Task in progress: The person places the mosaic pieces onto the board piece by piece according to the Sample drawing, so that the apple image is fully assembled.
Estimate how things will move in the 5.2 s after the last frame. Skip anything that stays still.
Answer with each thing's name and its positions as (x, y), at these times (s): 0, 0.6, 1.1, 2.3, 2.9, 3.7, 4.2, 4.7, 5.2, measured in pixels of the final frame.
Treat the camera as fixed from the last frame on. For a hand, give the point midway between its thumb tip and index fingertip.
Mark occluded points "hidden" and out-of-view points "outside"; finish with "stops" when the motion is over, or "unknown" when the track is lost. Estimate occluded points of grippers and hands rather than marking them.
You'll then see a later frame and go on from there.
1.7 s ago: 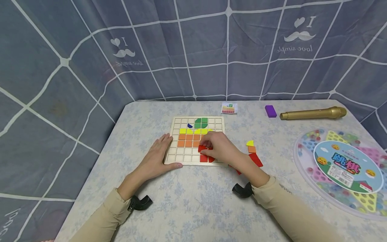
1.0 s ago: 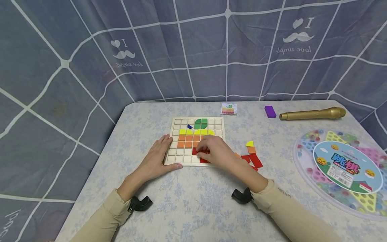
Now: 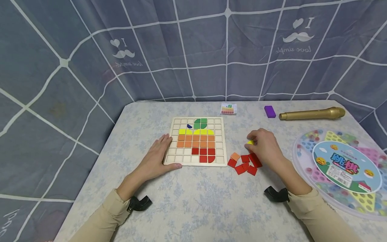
yellow quarter-circle tile: (250, 143) (248, 143) (243, 142) (184, 128) (176, 130) stops
right hand: (245, 143) (244, 145) (240, 142) (182, 125) (172, 127) (174, 131) (174, 131) (188, 137) (225, 141)

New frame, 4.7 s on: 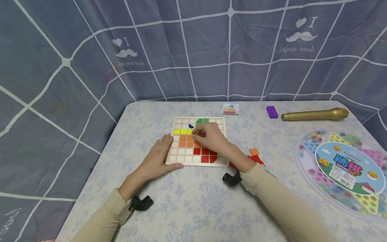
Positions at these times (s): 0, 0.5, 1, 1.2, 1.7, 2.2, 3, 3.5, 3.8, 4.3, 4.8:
orange square tile: (254, 151) (254, 151) (253, 152) (253, 152) (247, 144) (218, 137) (183, 139) (175, 137) stops
right hand: (190, 136) (226, 141) (251, 151) (251, 152) (244, 145) (216, 138) (180, 139) (173, 139) (173, 140) (188, 143) (215, 151)

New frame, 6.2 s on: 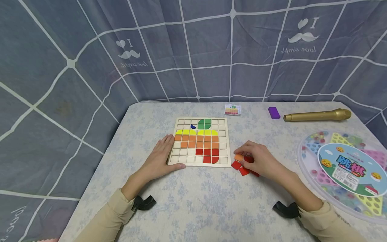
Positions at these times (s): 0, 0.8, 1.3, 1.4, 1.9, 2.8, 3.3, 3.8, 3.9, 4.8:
orange square tile: (239, 157) (238, 156) (224, 147) (218, 145) (193, 144) (177, 143) stops
right hand: (236, 158) (235, 157) (220, 149) (215, 147) (193, 145) (174, 146) (185, 147) (217, 147) (223, 150) (234, 167)

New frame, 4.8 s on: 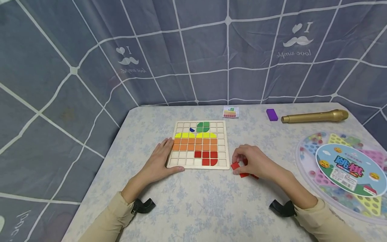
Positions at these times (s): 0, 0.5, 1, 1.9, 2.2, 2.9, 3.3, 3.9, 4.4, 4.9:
red square tile: (235, 166) (234, 164) (220, 160) (198, 162) stops
red square tile: (255, 161) (255, 161) (255, 161) (255, 161) (255, 161) hidden hidden (255, 161) (255, 159) (247, 155)
right hand: (233, 169) (230, 168) (217, 161) (197, 162) (197, 163) (226, 159) (244, 160) (248, 162) (251, 159) (243, 155)

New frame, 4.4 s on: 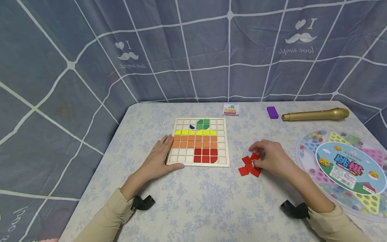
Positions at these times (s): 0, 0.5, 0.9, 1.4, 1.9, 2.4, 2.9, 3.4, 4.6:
red square tile: (255, 157) (247, 153) (222, 148) (196, 151) (191, 152) stops
red square tile: (247, 160) (247, 160) (247, 160) (247, 160) (247, 160) (247, 160) (247, 160) (247, 159) (220, 155)
right hand: (251, 157) (243, 153) (218, 150) (190, 152) (186, 155) (198, 155) (224, 154) (242, 159) (215, 156)

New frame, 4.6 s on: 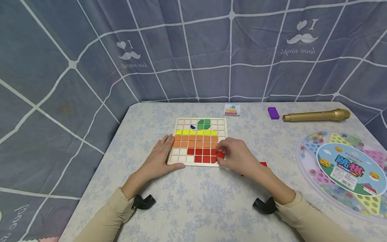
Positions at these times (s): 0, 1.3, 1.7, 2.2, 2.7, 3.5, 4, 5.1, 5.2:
red square tile: (220, 155) (191, 158) stops
red square tile: (244, 171) (244, 171) (244, 171) (244, 171) (244, 171) (234, 164) (208, 151) (183, 151) (183, 151)
right hand: (216, 156) (185, 161) (188, 162) (215, 158) (239, 171) (231, 167) (205, 153) (179, 152) (179, 152)

